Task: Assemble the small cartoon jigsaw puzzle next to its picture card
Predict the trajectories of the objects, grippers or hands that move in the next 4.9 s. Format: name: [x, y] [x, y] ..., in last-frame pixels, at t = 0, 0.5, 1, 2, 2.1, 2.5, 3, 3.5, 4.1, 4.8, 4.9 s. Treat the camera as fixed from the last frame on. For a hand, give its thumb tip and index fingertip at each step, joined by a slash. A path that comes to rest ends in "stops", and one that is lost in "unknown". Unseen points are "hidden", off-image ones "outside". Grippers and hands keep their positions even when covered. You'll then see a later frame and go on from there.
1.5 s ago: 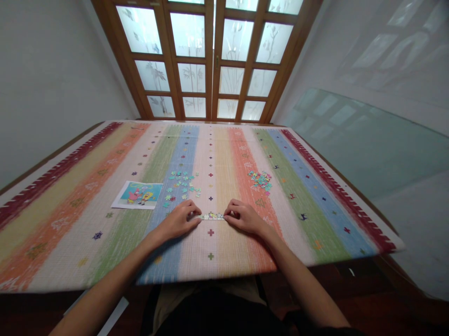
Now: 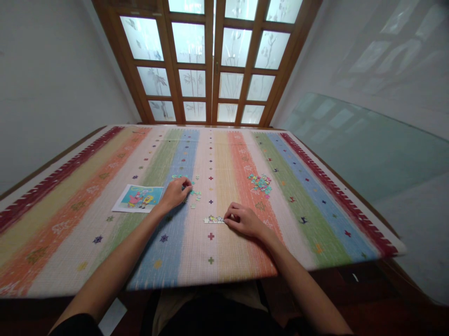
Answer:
pale puzzle corner piece: [191, 188] [201, 218] [202, 220] [197, 223] stops
pale green puzzle piece: hidden hidden hidden hidden hidden hidden [197, 177] [217, 198] [218, 202] [216, 198] [216, 198]
left hand: [191, 187]/[191, 188] [201, 220]/[200, 221] [203, 217]/[202, 219] [196, 220]/[193, 223] [196, 219]/[194, 221] [194, 191]/[194, 189] [198, 178]/[198, 178] [219, 202]/[217, 200] [219, 205]/[216, 203] [216, 203]/[218, 203] [214, 204]/[217, 199]
right hand: [227, 221]/[226, 223] [227, 221]/[226, 223] [227, 221]/[226, 223] [221, 222]/[220, 225] [221, 222]/[219, 224] [222, 221]/[221, 224] [228, 211]/[228, 216] stops

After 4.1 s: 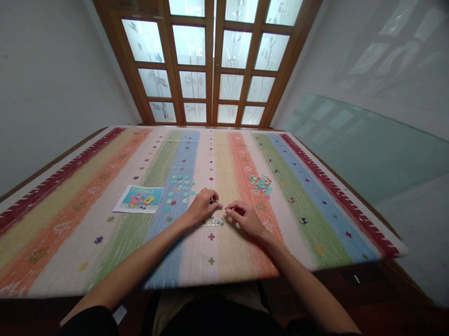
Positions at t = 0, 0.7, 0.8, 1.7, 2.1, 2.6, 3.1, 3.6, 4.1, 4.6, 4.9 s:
light green puzzle piece: hidden hidden hidden hidden [184, 200] [214, 217] [224, 219] stops
left hand: [220, 205]/[217, 203] [217, 203]/[218, 204] [214, 205]/[218, 200] [186, 203]/[186, 202] [186, 203]/[185, 201] [214, 220]/[212, 214] [216, 222]/[218, 214] [203, 234]/[211, 230] [224, 245]/[233, 233] [225, 244]/[229, 229] [222, 241]/[227, 229]
right hand: [225, 211]/[226, 213] [225, 211]/[227, 214] [226, 212]/[227, 215] [220, 210]/[216, 201] [223, 211]/[218, 202] [220, 216]/[217, 213] [226, 217]/[225, 217] [229, 221]/[225, 223] [228, 221]/[227, 224] [224, 207]/[222, 205] [221, 204]/[221, 203]

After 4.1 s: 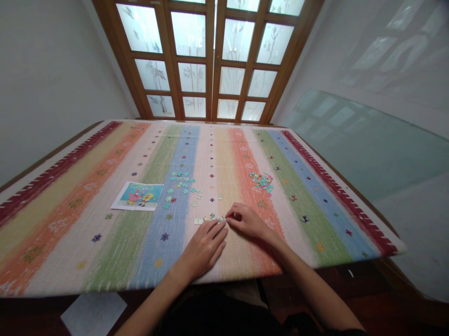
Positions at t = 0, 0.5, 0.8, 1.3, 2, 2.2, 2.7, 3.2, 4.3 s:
pale green puzzle piece: [220, 198] [220, 198] [222, 199] [225, 208] [228, 220] [227, 221] hidden hidden hidden
pale green puzzle corner piece: [194, 204] [194, 204] [194, 204] [194, 204] [194, 204] [194, 204] [194, 204] [196, 206] [234, 220]
right hand: [229, 219]/[227, 222] [225, 205]/[223, 202] [222, 201]/[222, 200] [228, 209]/[227, 210] [231, 222]/[231, 220] [231, 222]/[231, 220] [219, 210]/[217, 211] [197, 209]/[196, 207] [237, 222]/[234, 221]

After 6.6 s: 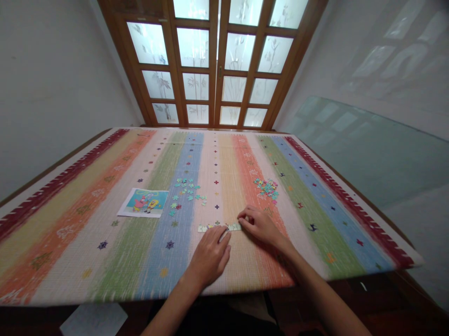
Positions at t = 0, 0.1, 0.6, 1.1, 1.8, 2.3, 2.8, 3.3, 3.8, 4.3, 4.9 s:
turquoise puzzle piece: hidden hidden [201, 186] [201, 188] [238, 210] [237, 219] stops
left hand: [228, 247]/[234, 236] [228, 247]/[233, 236] [228, 247]/[233, 236] [228, 248]/[234, 234] [228, 247]/[233, 232] [229, 247]/[234, 232] [228, 247]/[233, 233] [228, 247]/[232, 236] [211, 249]/[215, 236] stops
right hand: [242, 219]/[239, 222] [241, 218]/[238, 221] [207, 193]/[206, 192] [204, 189]/[202, 189] [237, 210]/[238, 210] [238, 219]/[236, 220] [239, 217]/[237, 220] [242, 224]/[240, 224] [243, 228]/[239, 224] [242, 228]/[241, 229] [244, 227]/[242, 226]

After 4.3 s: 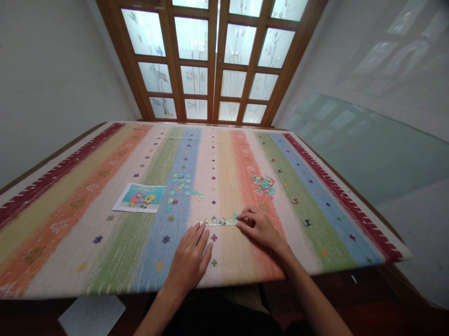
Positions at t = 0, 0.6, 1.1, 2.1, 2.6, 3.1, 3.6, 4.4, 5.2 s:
turquoise puzzle piece: [169, 207] [169, 207] [169, 207] [174, 205] [198, 217] stops
left hand: [209, 245]/[212, 232] [209, 245]/[213, 233] [172, 220]/[171, 215] [175, 210]/[174, 212] [196, 216]/[197, 218] [196, 216]/[197, 218] [197, 217]/[198, 218] [191, 216]/[196, 218] [196, 227]/[200, 222]

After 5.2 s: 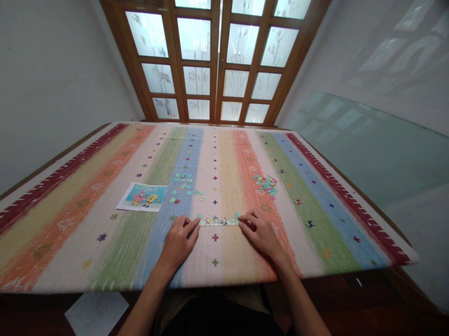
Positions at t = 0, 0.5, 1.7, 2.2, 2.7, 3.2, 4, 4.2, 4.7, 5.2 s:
turquoise puzzle piece: hidden [175, 180] [176, 179] [176, 181] [184, 205] stops
left hand: [197, 226]/[201, 221] [195, 224]/[196, 225] [176, 181]/[173, 182] [177, 183]/[176, 184] [184, 204]/[183, 206] [171, 191]/[173, 194] [182, 215]/[184, 214] [182, 215]/[184, 214] [183, 214]/[184, 217] [184, 212]/[181, 217]

